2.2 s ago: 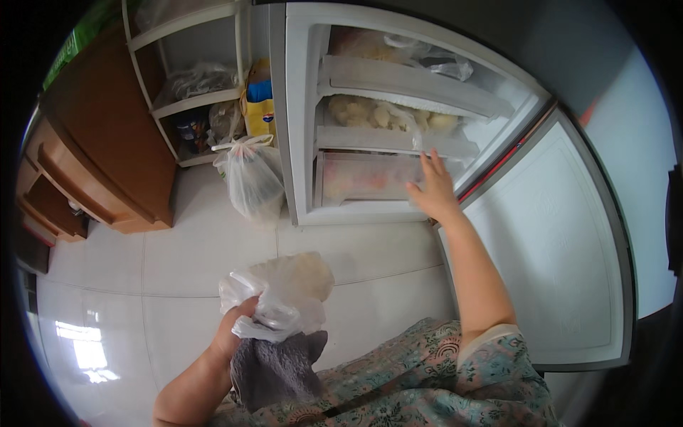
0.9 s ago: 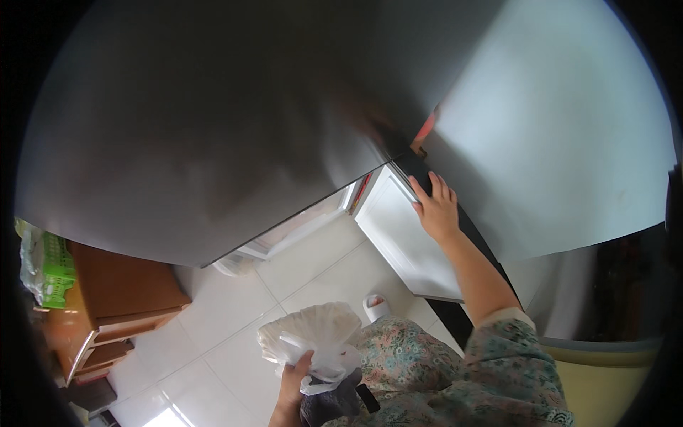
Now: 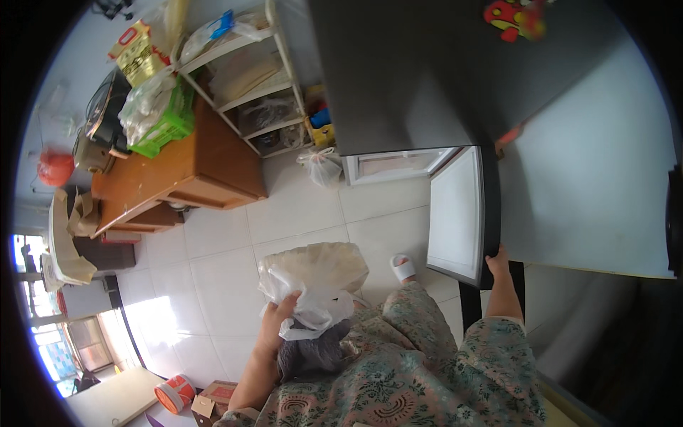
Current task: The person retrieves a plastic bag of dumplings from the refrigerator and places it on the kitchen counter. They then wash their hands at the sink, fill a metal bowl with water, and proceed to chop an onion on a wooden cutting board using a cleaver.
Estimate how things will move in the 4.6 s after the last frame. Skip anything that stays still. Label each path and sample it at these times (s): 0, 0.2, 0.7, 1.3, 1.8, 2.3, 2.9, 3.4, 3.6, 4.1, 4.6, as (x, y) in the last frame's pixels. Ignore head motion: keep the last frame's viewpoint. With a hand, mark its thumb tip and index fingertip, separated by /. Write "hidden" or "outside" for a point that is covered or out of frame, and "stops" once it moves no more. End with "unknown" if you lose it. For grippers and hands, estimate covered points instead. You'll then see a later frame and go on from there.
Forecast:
lower refrigerator door: (463, 217) (447, 211) (397, 183) (383, 133) hidden hidden hidden hidden hidden hidden hidden
plastic bag of dumplings: (316, 269) (273, 288) (230, 279) (211, 272) (169, 332) (118, 339) (81, 304) (78, 315) (75, 316) (72, 325) (72, 338)
white plastic bag with red and green logo: (315, 310) (275, 318) (233, 314) (212, 304) (168, 347) (112, 361) (88, 352) (79, 357) (77, 353) (78, 353) (74, 357)
gray towel: (313, 352) (288, 360) (259, 355) (255, 329) (199, 362) (128, 372) (98, 371) (87, 369) (83, 363) (84, 364) (78, 365)
left hand: (295, 293)/(301, 299) (259, 304)/(270, 307) (206, 307)/(224, 307) (192, 307)/(205, 299) (154, 339)/(169, 330) (98, 348)/(107, 339) (93, 375)/(95, 369) (81, 369)/(83, 365) (78, 364)/(80, 361) (81, 368)/(82, 365) (73, 364)/(75, 363)
right hand: (488, 257)/(500, 244) (455, 246)/(470, 239) (409, 169)/(397, 174) (357, 159)/(355, 167) (182, 325)/(161, 327) (117, 334)/(114, 332) (77, 302)/(76, 302) (72, 310)/(72, 309) (70, 312)/(70, 311) (69, 322)/(69, 324) (69, 335)/(68, 336)

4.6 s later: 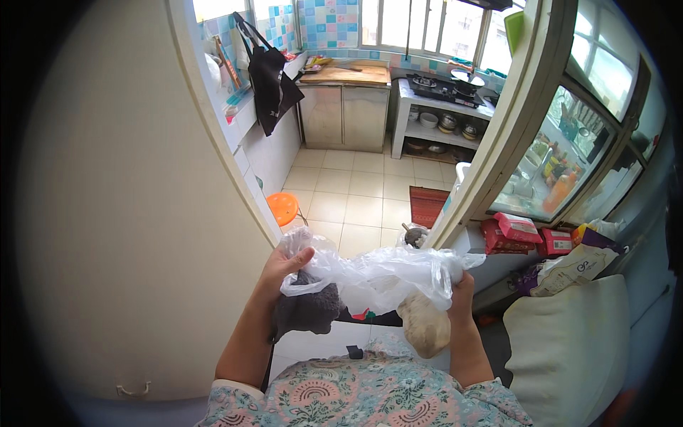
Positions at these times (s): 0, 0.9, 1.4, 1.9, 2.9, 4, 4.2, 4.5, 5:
plastic bag of dumplings: (427, 310) (402, 138) (435, 125) (467, 118) (514, 119) (519, 131) (518, 140) (519, 146) (521, 140)
white plastic bag with red and green logo: (347, 280) (371, 118) (393, 92) (431, 91) (488, 98) (508, 119) (506, 127) (508, 129) (509, 118)
gray towel: (306, 310) (354, 135) (380, 103) (418, 97) (477, 98) (493, 115) (491, 122) (496, 126) (498, 114)
left hand: (311, 246)/(313, 239) (366, 114)/(369, 115) (389, 87)/(392, 89) (426, 87)/(429, 88) (485, 95)/(487, 96) (503, 122)/(506, 123) (500, 129)/(505, 130) (506, 133)/(510, 134) (506, 112)/(504, 112)
right hand: (438, 274)/(434, 265) (405, 122)/(408, 128) (448, 115)/(448, 124) (480, 113)/(479, 118) (519, 119)/(520, 118) (512, 140)/(519, 134) (510, 147)/(515, 143) (515, 153)/(519, 152) (513, 145)/(520, 144)

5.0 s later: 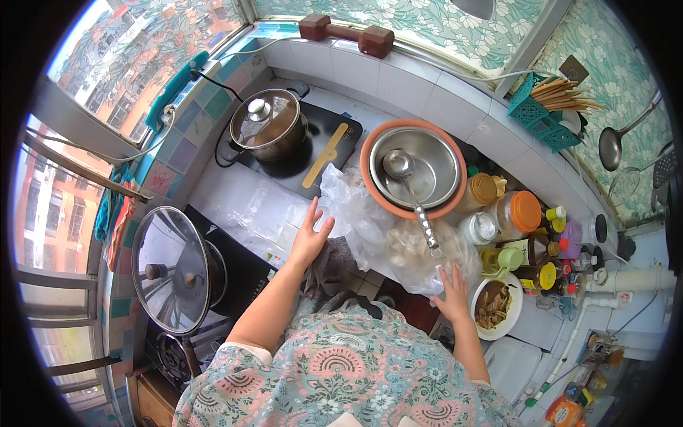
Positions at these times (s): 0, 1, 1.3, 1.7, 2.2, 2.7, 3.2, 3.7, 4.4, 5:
gray towel: (331, 265) (417, 295) (398, 308) (360, 331) outside outside outside outside outside outside
left hand: (333, 220)/(318, 201) (399, 313)/(406, 274) (393, 333)/(391, 295) (319, 333)/(324, 321) outside outside outside outside outside outside
right hand: (434, 298)/(442, 270) (448, 279)/(432, 270) (414, 290)/(394, 290) (386, 330)/(377, 321) outside/(306, 426) outside (242, 413)/(239, 409) outside outside outside

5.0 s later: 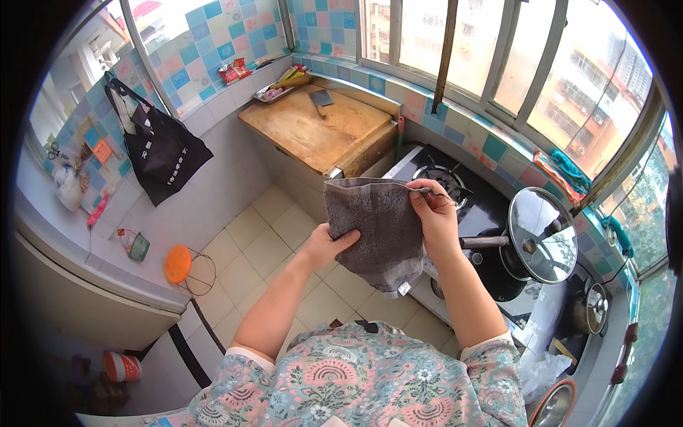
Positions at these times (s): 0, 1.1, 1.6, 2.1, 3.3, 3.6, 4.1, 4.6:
gray towel: (378, 233) (359, 272) (339, 275) (232, 203) (224, 114) (237, 97) (250, 90) (279, 91)
left hand: (357, 232)/(358, 221) (326, 249)/(333, 245) (313, 257)/(323, 254) (223, 236)/(218, 220) (219, 112)/(222, 110) (230, 85)/(233, 84) (246, 91)/(256, 82) (278, 83)/(286, 86)
right hand: (412, 191)/(408, 184) (382, 252)/(374, 247) (363, 249)/(357, 242) (246, 196)/(243, 188) (251, 123)/(251, 126) (261, 104)/(263, 107) (270, 91)/(270, 89) (305, 95)/(298, 96)

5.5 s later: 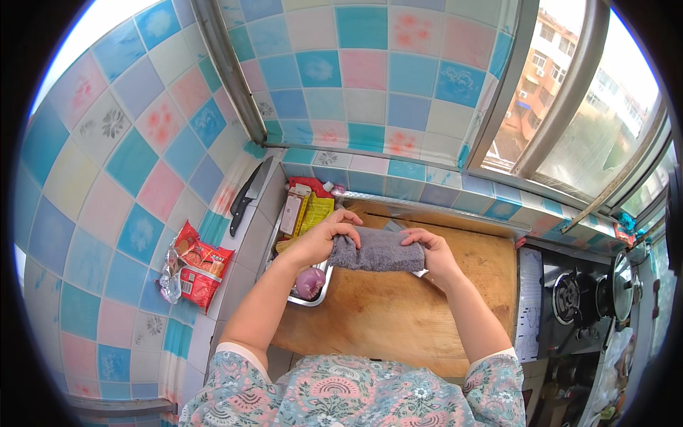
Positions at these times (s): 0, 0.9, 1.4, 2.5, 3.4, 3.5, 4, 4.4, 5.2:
gray towel: (376, 251) (355, 149) (355, 146) (357, 151) (357, 151) (357, 151) hidden hidden hidden
left hand: (349, 250)/(356, 248) (348, 177)/(357, 167) (352, 177)/(355, 164) (364, 212)/(368, 207) (465, 381)/(468, 383) (471, 405)/(474, 406) outside outside outside
right hand: (408, 250)/(403, 245) (364, 190)/(369, 167) (406, 186)/(413, 171) (430, 195)/(432, 196) outside outside outside outside outside

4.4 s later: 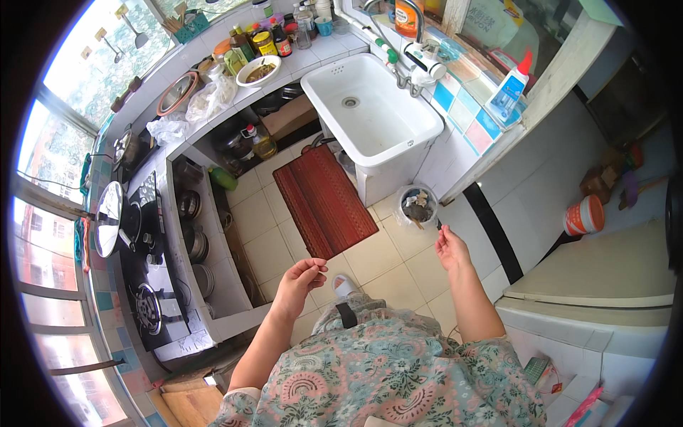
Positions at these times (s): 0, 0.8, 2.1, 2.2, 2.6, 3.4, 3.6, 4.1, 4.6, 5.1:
white spray bottle with red trigger: (510, 91) (510, 91) (510, 91) (510, 91) (510, 91) (516, 92) (496, 83) (334, 63) (262, 65) (286, 35)
left hand: (316, 267)/(324, 265) (357, 178)/(364, 177) (323, 138)/(331, 141) (307, 135)/(314, 136) (315, 118)/(320, 118) (355, 114)/(360, 114) (355, 110)/(359, 112) (320, 91)/(318, 77) (262, 83)/(266, 69) (283, 56)/(294, 43)
right hand: (444, 226)/(443, 227) (446, 182)/(448, 183) (392, 142)/(390, 146) (388, 132)/(386, 134) (490, 121)/(507, 126) (499, 102)/(525, 108) (481, 99)/(509, 98) (335, 94)/(356, 66) (271, 94)/(288, 66) (293, 57)/(305, 37)

